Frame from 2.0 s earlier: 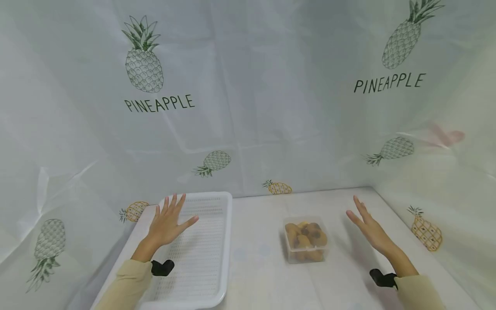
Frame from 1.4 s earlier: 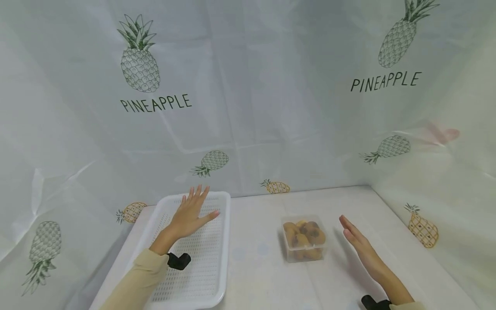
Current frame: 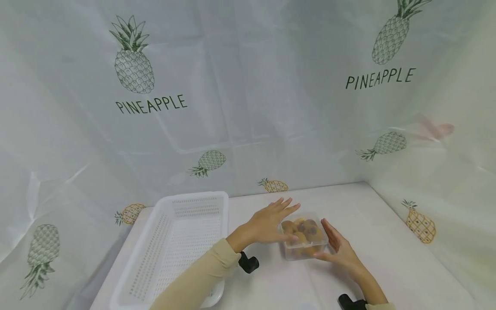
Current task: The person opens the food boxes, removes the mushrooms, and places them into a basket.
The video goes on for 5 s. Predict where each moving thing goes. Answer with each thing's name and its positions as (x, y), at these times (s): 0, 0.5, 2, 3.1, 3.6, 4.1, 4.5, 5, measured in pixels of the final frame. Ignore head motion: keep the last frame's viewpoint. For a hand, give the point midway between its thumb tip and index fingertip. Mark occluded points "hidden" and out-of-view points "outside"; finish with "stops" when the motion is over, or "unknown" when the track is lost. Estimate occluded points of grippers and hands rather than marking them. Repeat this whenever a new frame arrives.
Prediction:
left hand: (302, 224) (318, 239) (321, 245) (323, 243) (325, 245) (320, 236) (318, 222) (303, 200)

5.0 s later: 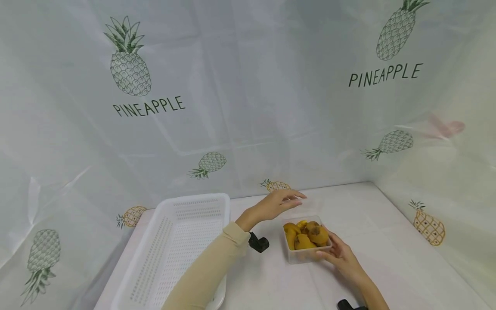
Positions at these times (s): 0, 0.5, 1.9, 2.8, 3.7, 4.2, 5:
left hand: (306, 202) (291, 189) (279, 208) (280, 197) (315, 213) (322, 226) (327, 238)

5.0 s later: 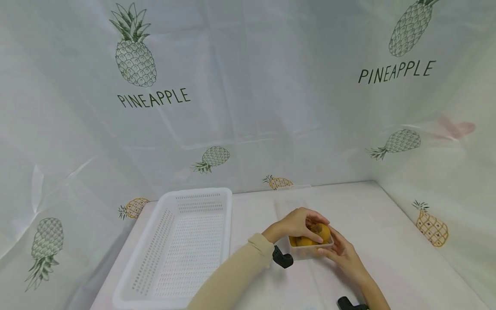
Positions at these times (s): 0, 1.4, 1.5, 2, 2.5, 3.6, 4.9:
yellow mushroom with round brown cap: (321, 231) (311, 198) (306, 192) (280, 179) (251, 176) (209, 191) (198, 216)
left hand: (330, 236) (313, 196) (307, 190) (278, 177) (247, 172) (201, 188) (197, 203)

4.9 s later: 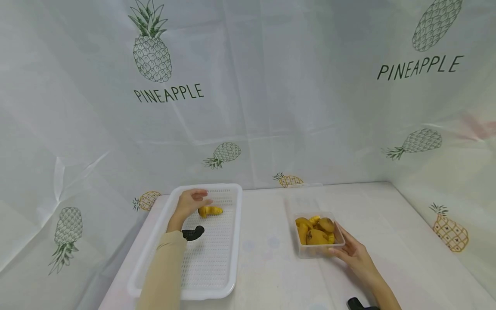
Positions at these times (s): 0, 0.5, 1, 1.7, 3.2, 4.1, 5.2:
ochre mushroom with thick stem: (316, 237) (316, 237) (316, 237) (316, 237) (319, 237) (321, 235) (285, 200)
left hand: (208, 198) (226, 189) (260, 192) (307, 214) (325, 241) (322, 240) (280, 202)

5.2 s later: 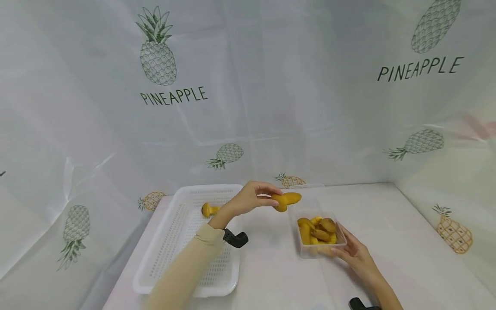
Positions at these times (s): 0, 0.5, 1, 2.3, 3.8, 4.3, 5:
ochre mushroom with thick stem: (287, 200) (253, 194) (230, 203) (205, 246) stops
left hand: (281, 202) (247, 197) (224, 205) (222, 212) (303, 214) (314, 222) (315, 226)

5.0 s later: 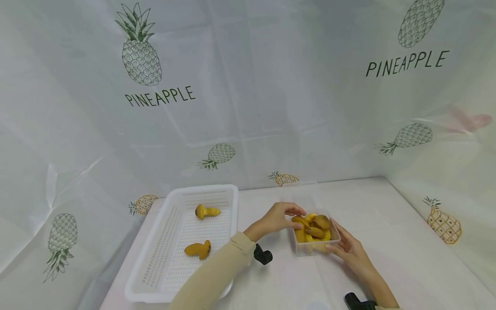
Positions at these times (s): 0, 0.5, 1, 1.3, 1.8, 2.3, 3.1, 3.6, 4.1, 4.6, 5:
yellow mushroom with flat cap: (300, 228) (300, 229) (301, 229) (300, 229) (301, 230) (302, 227) (273, 209) (247, 203) (218, 207) (215, 215) (218, 217)
left hand: (308, 223) (308, 224) (308, 225) (308, 226) (309, 224) (307, 217) (273, 198) (245, 194) (214, 198) (210, 206) (213, 207)

